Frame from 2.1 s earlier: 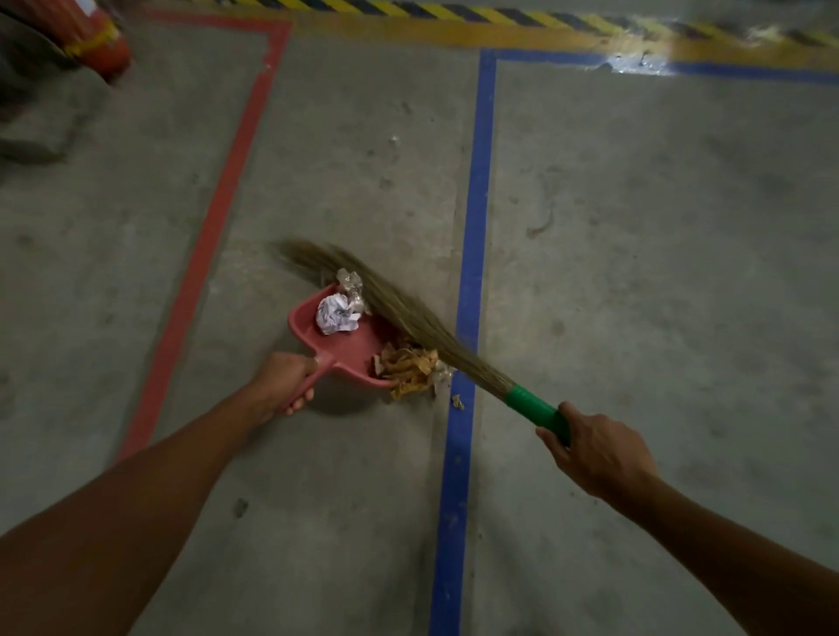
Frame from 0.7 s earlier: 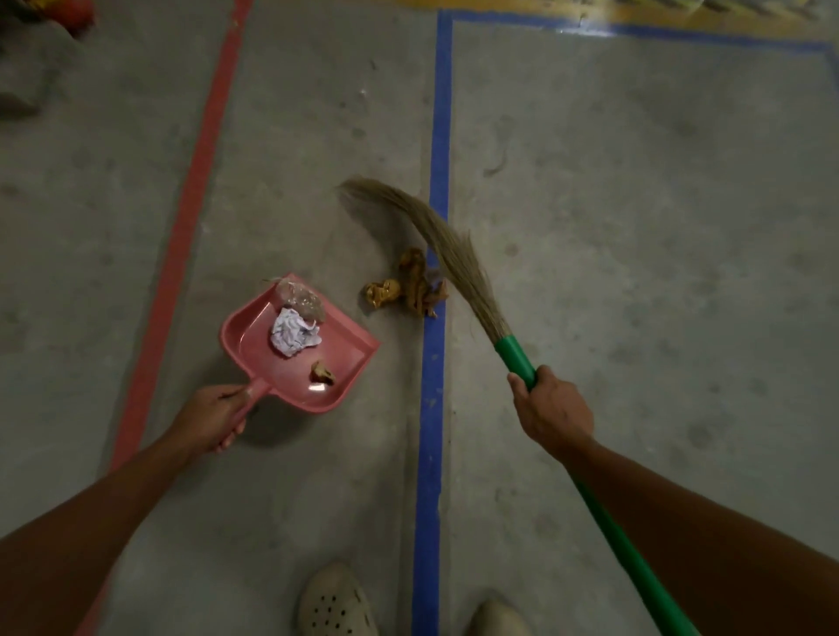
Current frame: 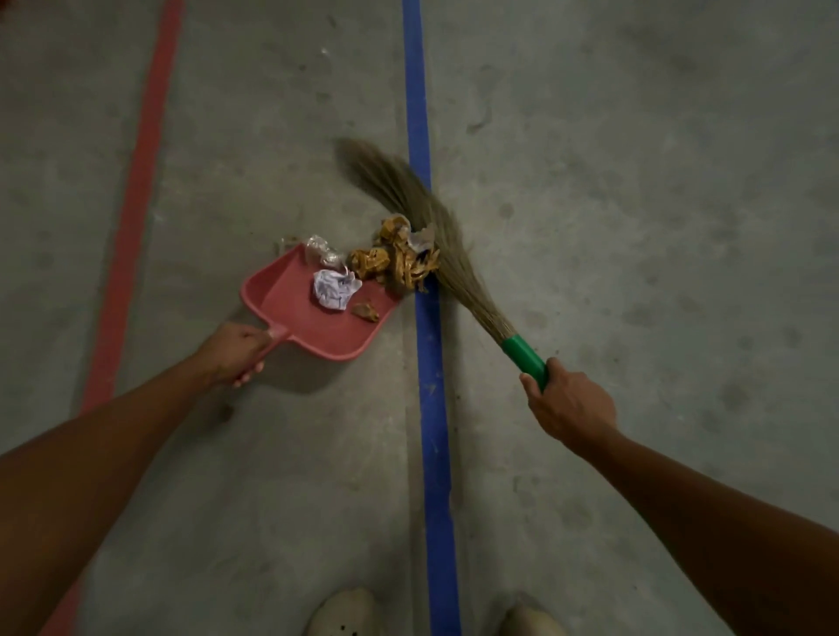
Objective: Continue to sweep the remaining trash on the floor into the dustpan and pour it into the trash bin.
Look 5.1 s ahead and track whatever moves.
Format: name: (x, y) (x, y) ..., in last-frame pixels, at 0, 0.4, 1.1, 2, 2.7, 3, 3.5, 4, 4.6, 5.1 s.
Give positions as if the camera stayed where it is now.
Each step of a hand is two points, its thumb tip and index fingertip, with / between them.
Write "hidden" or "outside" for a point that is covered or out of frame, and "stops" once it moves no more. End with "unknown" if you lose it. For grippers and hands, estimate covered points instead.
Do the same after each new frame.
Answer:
red plastic dustpan: (319, 304) (331, 299) (310, 287) (308, 291) (335, 407) (352, 381) (298, 399) (182, 480) (185, 483) (146, 418)
grass broom with green handle: (498, 330) (468, 347) (484, 323) (530, 324) (542, 403) (502, 414) (458, 419) (376, 391) (352, 465) (359, 439)
crumpled white paper ball: (336, 288) (311, 289) (282, 281) (267, 294) (300, 407) (321, 380) (270, 407) (145, 503) (157, 499) (106, 434)
large crumpled brown tape wad: (408, 256) (362, 288) (351, 259) (368, 269) (379, 380) (394, 355) (340, 380) (237, 457) (238, 446) (224, 399)
small crumpled yellow-brown tape wad: (368, 262) (325, 256) (304, 246) (301, 250) (332, 362) (351, 336) (287, 351) (190, 425) (196, 422) (161, 348)
clear crumpled plastic wrapper: (319, 250) (311, 230) (269, 218) (257, 218) (303, 353) (319, 328) (246, 344) (116, 444) (128, 455) (60, 368)
left hand: (279, 325)/(268, 361) (302, 320)/(303, 341) (274, 336)/(286, 340) (264, 372)/(276, 381) (284, 462)/(297, 470) (312, 431)/(324, 441) (276, 471)/(286, 482) (161, 578)/(176, 585) (167, 548)/(187, 551) (133, 507)/(151, 527)
right hand: (525, 371)/(549, 381) (510, 391)/(532, 392) (539, 386)/(561, 383) (586, 418)/(609, 433) (564, 445)/(586, 463) (555, 471)/(579, 479) (517, 480)/(540, 477) (401, 428)/(432, 435) (406, 503)/(434, 492) (453, 530)/(485, 513)

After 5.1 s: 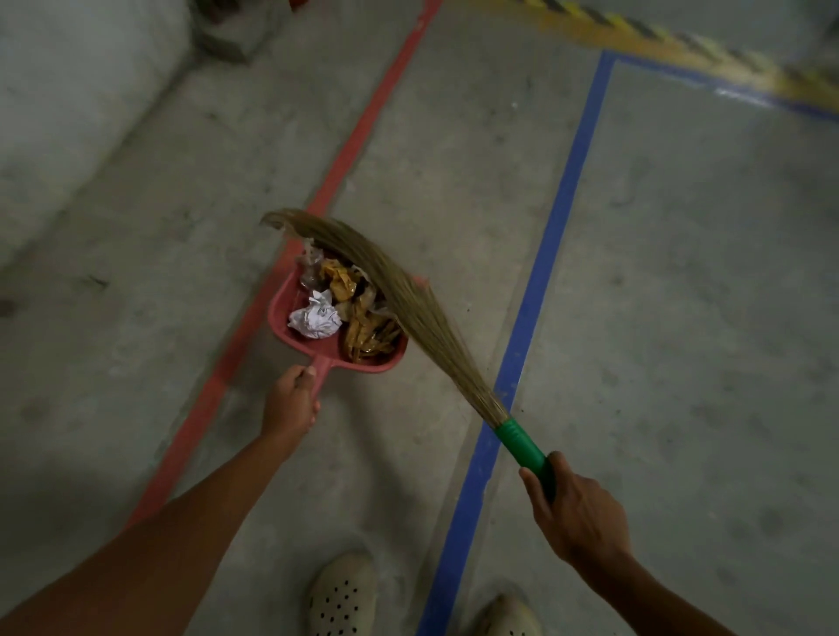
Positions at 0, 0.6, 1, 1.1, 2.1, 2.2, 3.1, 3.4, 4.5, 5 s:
red plastic dustpan: (338, 319) (475, 142) hidden hidden hidden hidden hidden hidden hidden hidden
grass broom with green handle: (475, 389) outside hidden hidden hidden hidden hidden hidden hidden hidden
crumpled white paper ball: (315, 317) (375, 209) (460, 151) (503, 151) hidden hidden hidden hidden hidden hidden
large crumpled brown tape wad: (370, 330) (454, 259) (585, 265) (628, 289) hidden hidden hidden hidden hidden hidden
small crumpled yellow-brown tape wad: (338, 279) (468, 106) outside hidden hidden hidden hidden hidden hidden hidden
clear crumpled plastic wrapper: (311, 266) outside hidden hidden hidden hidden hidden hidden hidden hidden
left hand: (310, 371)/(316, 387) (362, 254)/(376, 297) unknown
right hand: (525, 472)/(544, 478) outside unknown

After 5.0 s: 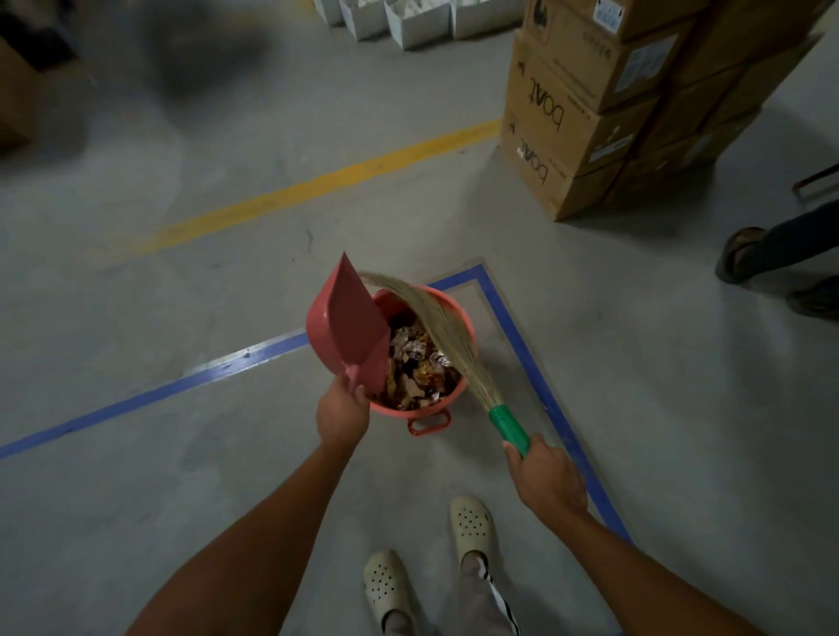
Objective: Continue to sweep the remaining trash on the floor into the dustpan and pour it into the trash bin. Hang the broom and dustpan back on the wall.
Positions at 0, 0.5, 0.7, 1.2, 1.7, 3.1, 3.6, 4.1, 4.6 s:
red plastic dustpan: (347, 328) (299, 369) (246, 404) outside outside hidden hidden hidden hidden
grass broom with green handle: (478, 380) (462, 398) (435, 422) (183, 541) outside hidden hidden hidden hidden
left hand: (359, 387)/(350, 377) (311, 431)/(308, 436) (268, 482)/(271, 492) outside outside unknown
right hand: (507, 440)/(529, 453) (490, 443)/(516, 454) (463, 468)/(493, 474) (257, 585)/(297, 541) outside unknown

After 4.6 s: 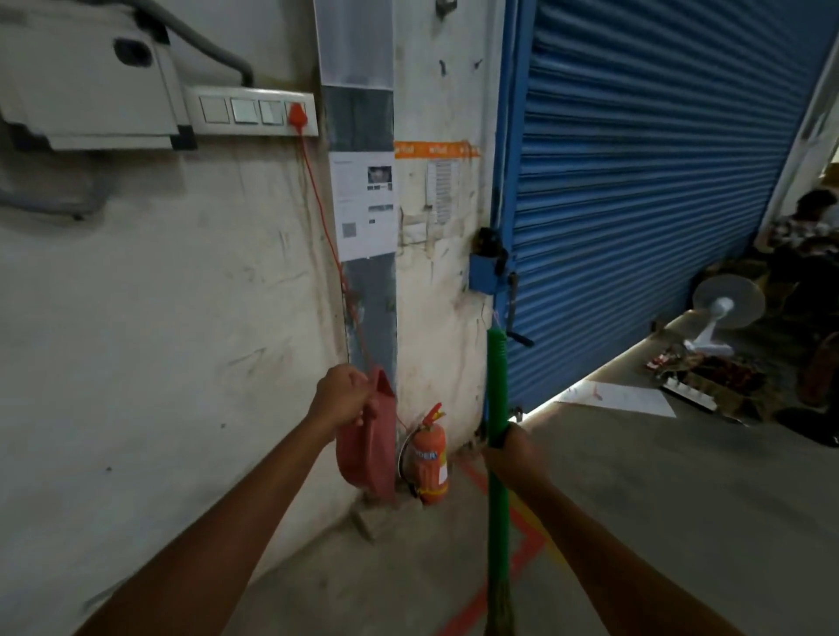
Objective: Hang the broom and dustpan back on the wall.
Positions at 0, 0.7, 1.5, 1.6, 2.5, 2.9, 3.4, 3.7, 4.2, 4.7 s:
red plastic dustpan: (370, 439) (465, 291) (468, 159) (468, 154) (454, 137) (447, 131) (474, 131) (474, 134) (471, 137) (471, 140)
grass broom with green handle: (498, 485) (523, 277) (517, 162) (511, 153) (486, 136) (486, 140) hidden hidden hidden hidden
left hand: (372, 386)/(366, 393) (461, 204)/(462, 208) (478, 73)/(477, 80) (478, 68)/(476, 75) (469, 57)/(466, 63) (478, 52)/(476, 57) (482, 46)/(482, 53) (482, 55)/(483, 63) (483, 59)/(481, 59) (483, 63)/(481, 59)
right hand: (489, 454)/(492, 443) (513, 229)/(521, 222) (513, 95)/(513, 101) (511, 85)/(514, 79) (483, 80)/(486, 65) (480, 88)/(485, 70) (504, 66)/(486, 75) (495, 83)/(488, 84) (486, 73)/(486, 65) (486, 72)/(488, 65)

